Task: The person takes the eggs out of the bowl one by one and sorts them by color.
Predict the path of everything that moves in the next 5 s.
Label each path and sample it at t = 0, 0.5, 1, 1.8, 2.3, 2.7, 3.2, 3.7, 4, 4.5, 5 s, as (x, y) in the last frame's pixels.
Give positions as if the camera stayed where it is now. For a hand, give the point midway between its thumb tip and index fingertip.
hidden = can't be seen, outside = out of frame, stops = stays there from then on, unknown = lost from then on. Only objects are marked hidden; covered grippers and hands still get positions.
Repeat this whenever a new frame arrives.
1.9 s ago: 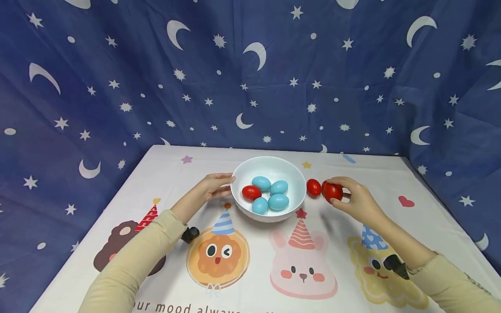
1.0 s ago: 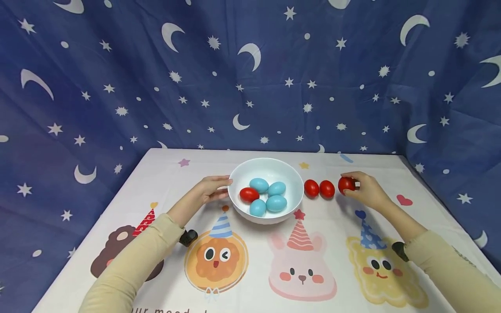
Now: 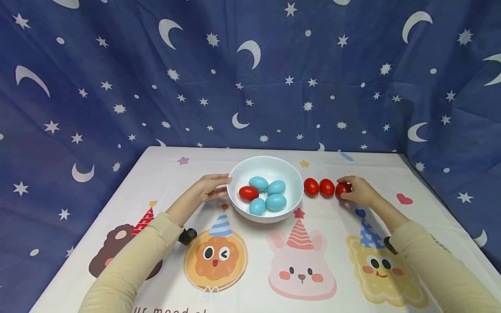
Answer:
right hand: (338, 189) (336, 189) (335, 189) (334, 183) (325, 180) (315, 177) (294, 181) (277, 187) (268, 190) (255, 193) (247, 190)

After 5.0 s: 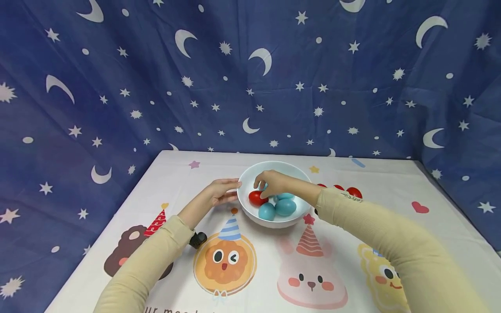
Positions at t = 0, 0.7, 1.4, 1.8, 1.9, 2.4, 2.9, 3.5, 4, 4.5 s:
red egg: (258, 198) (258, 198) (257, 198) (259, 193) (261, 193) (266, 191) (268, 191) (266, 193) (272, 188) (280, 192)
right hand: (257, 194) (254, 199) (254, 197) (257, 195) (258, 193) (263, 190) (264, 191) (263, 192) (268, 188) (278, 191)

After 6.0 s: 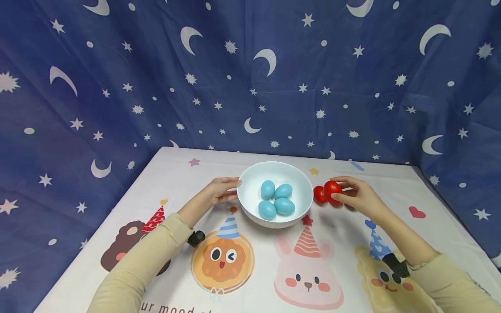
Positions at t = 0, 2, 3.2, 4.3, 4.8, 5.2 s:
red egg: (333, 192) hidden (370, 201) stops

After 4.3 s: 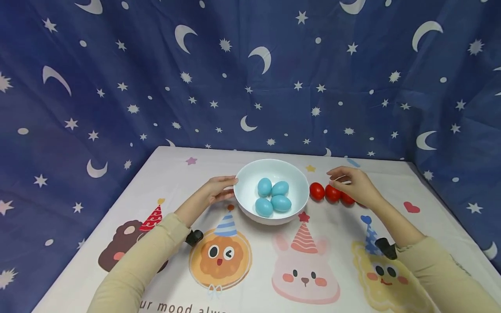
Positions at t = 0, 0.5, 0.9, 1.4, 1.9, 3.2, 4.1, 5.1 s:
light blue egg: (281, 203) (281, 203) (281, 203) (281, 203) (280, 202) (280, 193) (285, 186) (319, 203)
right hand: (329, 180) (303, 186) (285, 192) (277, 197) (275, 202) (274, 192) (280, 184) (315, 201)

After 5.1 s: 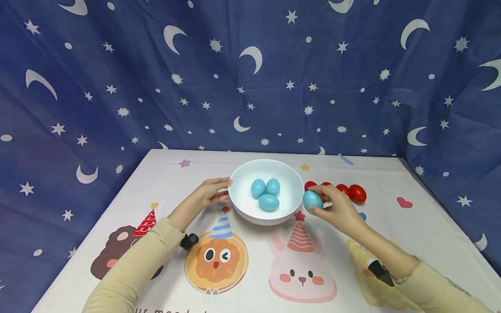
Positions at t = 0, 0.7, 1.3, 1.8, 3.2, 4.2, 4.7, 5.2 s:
light blue egg: (313, 202) (315, 207) (313, 210) stops
right hand: (309, 200) (312, 203) (308, 206) (307, 206) (301, 192) (271, 193) (268, 194) (262, 199)

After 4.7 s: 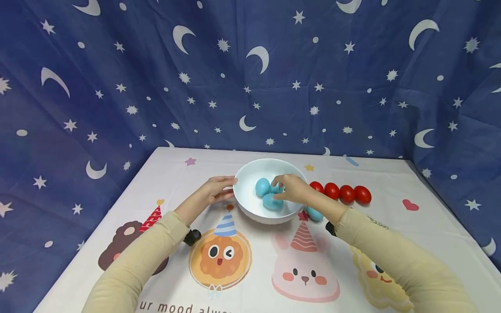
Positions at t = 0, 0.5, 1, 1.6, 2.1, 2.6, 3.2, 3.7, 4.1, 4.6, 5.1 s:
light blue egg: (272, 202) (272, 201) (271, 200) (270, 201) (269, 194) (273, 192) (279, 192) (284, 193) (294, 198) (309, 201) (321, 206)
right hand: (272, 194) (267, 198) (267, 201) (267, 201) (266, 195) (269, 192) (274, 191) (280, 192) (288, 197) (304, 200) (317, 203)

